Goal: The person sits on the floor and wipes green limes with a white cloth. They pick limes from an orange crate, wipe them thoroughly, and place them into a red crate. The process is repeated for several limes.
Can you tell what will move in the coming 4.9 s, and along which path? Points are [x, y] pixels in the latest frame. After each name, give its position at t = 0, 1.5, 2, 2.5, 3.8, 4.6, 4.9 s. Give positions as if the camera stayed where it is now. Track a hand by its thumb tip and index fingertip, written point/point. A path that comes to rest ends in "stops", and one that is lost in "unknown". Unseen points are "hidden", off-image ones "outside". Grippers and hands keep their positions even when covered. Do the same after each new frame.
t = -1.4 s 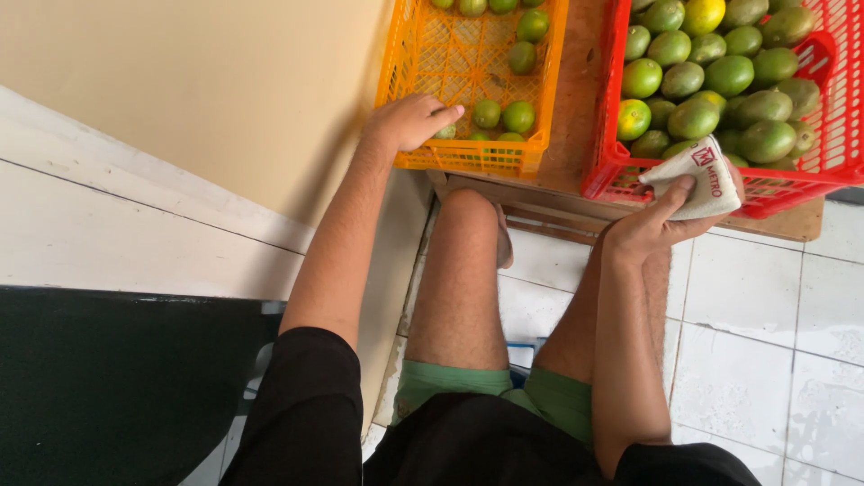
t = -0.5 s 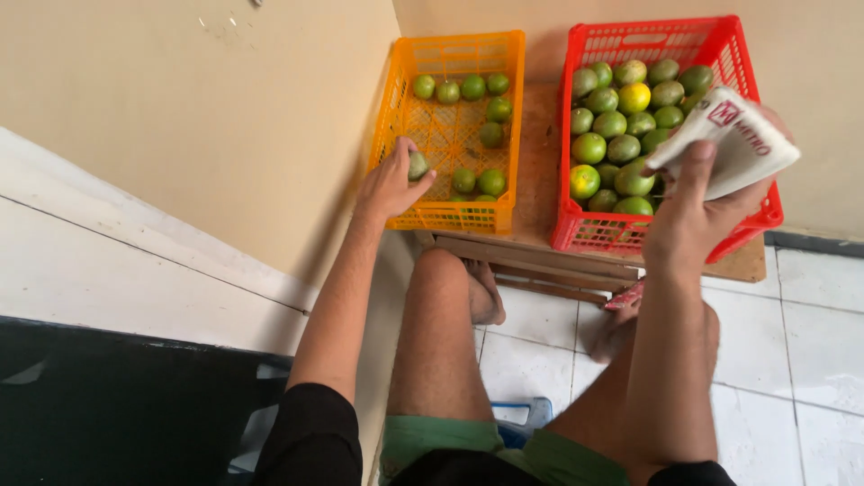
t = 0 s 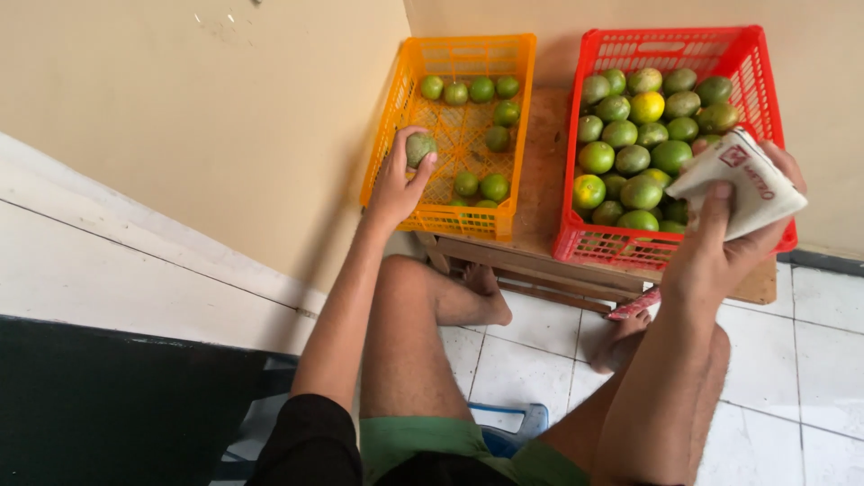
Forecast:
white printed cloth: [745, 185] [648, 221] [632, 191] [660, 219] [637, 202] [651, 214] [667, 223]
dull green lime: [420, 150] [618, 226] [635, 218] [623, 221] [616, 219] [630, 229] [629, 223]
left hand: [433, 154]/[428, 136] [627, 260]/[621, 193] [621, 225]/[646, 211] [628, 252]/[628, 192] [601, 235]/[635, 220] [615, 244]/[635, 215] [624, 260]/[609, 206]
right hand: [724, 179]/[765, 155] [640, 279]/[636, 206] [673, 207]/[619, 179] [649, 243]/[657, 206] [667, 218]/[622, 181] [696, 222]/[639, 187] [712, 250]/[667, 188]

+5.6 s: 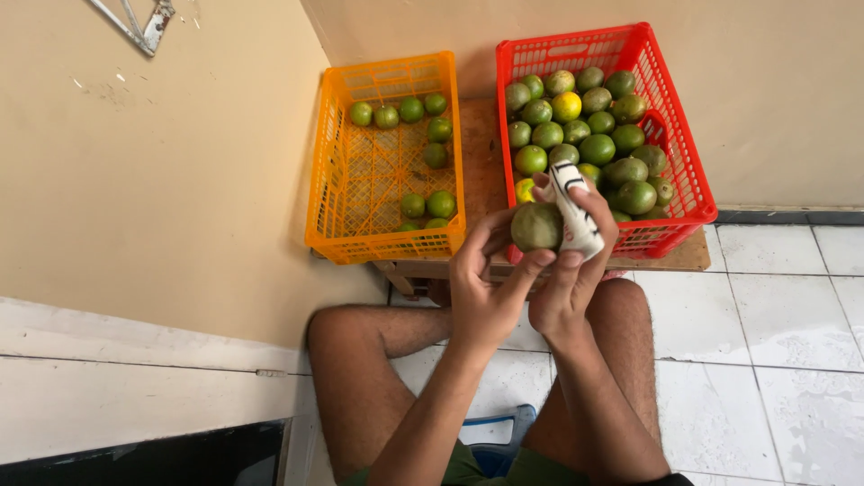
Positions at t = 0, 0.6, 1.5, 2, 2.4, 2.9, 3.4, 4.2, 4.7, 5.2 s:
white printed cloth: [575, 209] [582, 236] [601, 252] [558, 203] [554, 249] [556, 217] [552, 234] [593, 232] [547, 215] [560, 221]
dull green lime: [537, 228] [549, 249] [558, 249] [550, 231] [520, 237] [548, 251] [533, 251] [554, 236] [543, 250] [528, 234]
left hand: [557, 252]/[528, 209] [553, 267]/[548, 218] [572, 286]/[535, 229] [547, 253]/[556, 215] [540, 255]/[531, 228] [546, 277]/[546, 230] [543, 260]/[541, 228] [562, 267]/[516, 216] [536, 262]/[553, 235] [541, 263]/[497, 220]
right hand: [578, 255]/[580, 190] [581, 287]/[579, 219] [589, 311]/[599, 247] [553, 189]/[537, 193] [533, 300]/[528, 245] [586, 229]/[542, 195] [539, 255]/[534, 204] [606, 294]/[600, 210] [570, 232]/[538, 189] [579, 247]/[560, 185]

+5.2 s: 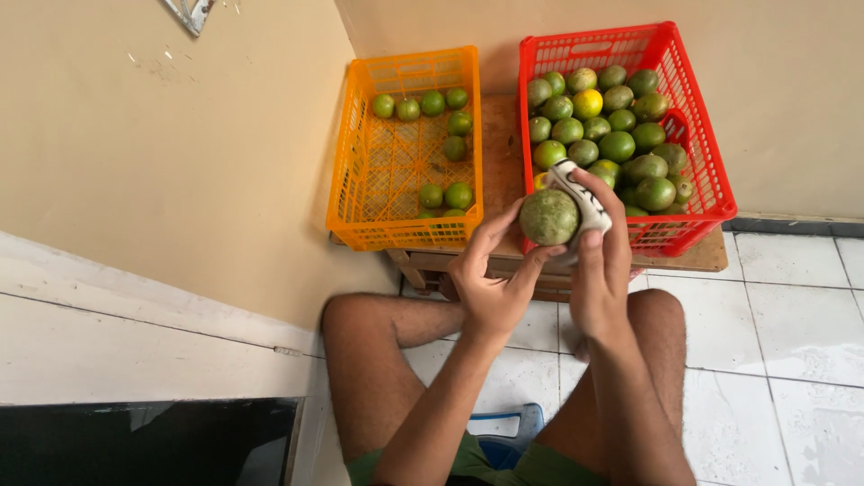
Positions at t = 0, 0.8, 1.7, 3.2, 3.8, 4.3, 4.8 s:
white printed cloth: [582, 205] [587, 201] [581, 183] [579, 206] [595, 214] [601, 244] [612, 209]
dull green lime: [549, 217] [548, 224] [555, 218] [566, 235] [582, 235] [562, 226] [585, 224]
left hand: [560, 247]/[519, 204] [562, 255]/[532, 200] [564, 241]/[544, 181] [569, 258]/[558, 209] [592, 259]/[590, 222] [561, 249]/[548, 193] [595, 249]/[594, 214]
right hand: [601, 230]/[583, 172] [609, 207]/[580, 170] [615, 213]/[602, 166] [594, 216]/[556, 191] [615, 223]/[582, 196] [551, 263]/[582, 227] [630, 213]/[601, 173]

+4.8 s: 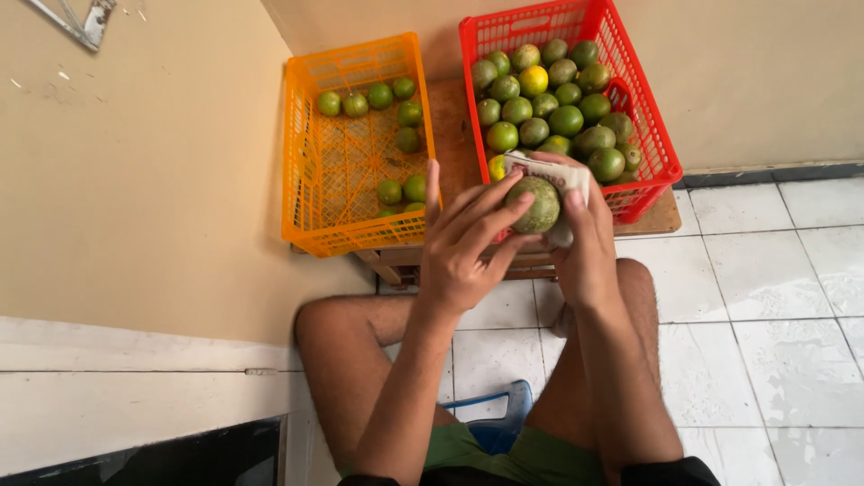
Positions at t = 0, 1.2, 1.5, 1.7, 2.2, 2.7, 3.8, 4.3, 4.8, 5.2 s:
white printed cloth: [559, 186] [567, 184] [564, 180] [551, 174] [512, 211] [519, 229] [493, 226] [516, 213] [485, 216] [488, 244]
dull green lime: [533, 205] [537, 210] [537, 206] [527, 202] [494, 233] [493, 239] hidden [488, 229] [459, 224] [457, 250]
left hand: [545, 229]/[538, 196] [550, 244]/[508, 208] [548, 228]/[543, 195] [548, 230]/[512, 170] [506, 247]/[495, 206] [500, 255]/[491, 216] [487, 252]/[471, 219] [491, 243]/[488, 210] [466, 240]/[447, 215] [482, 276]/[463, 246]
right hand: [575, 189]/[545, 151] [593, 225]/[582, 162] [568, 218]/[572, 159] [577, 206]/[554, 155] [523, 229]/[501, 185] [504, 266]/[509, 209] [474, 257]/[470, 212] [521, 220]/[514, 176] [480, 232]/[478, 179] [488, 296]/[460, 253]

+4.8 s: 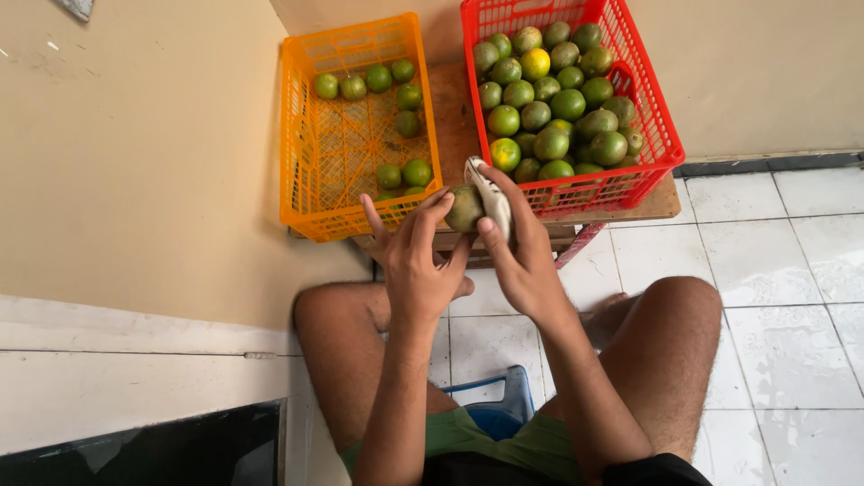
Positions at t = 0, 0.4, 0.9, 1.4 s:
white printed cloth: [491, 200] [494, 228] [516, 227] [530, 102]
dull green lime: [464, 208] [463, 233] [466, 209] [510, 89]
left hand: [471, 224]/[453, 198] [487, 261]/[468, 230] [479, 226]/[458, 203] [402, 168]/[382, 167]
right hand: [486, 216]/[484, 162] [495, 280]/[466, 237] [469, 247]/[475, 178] [501, 114]/[516, 65]

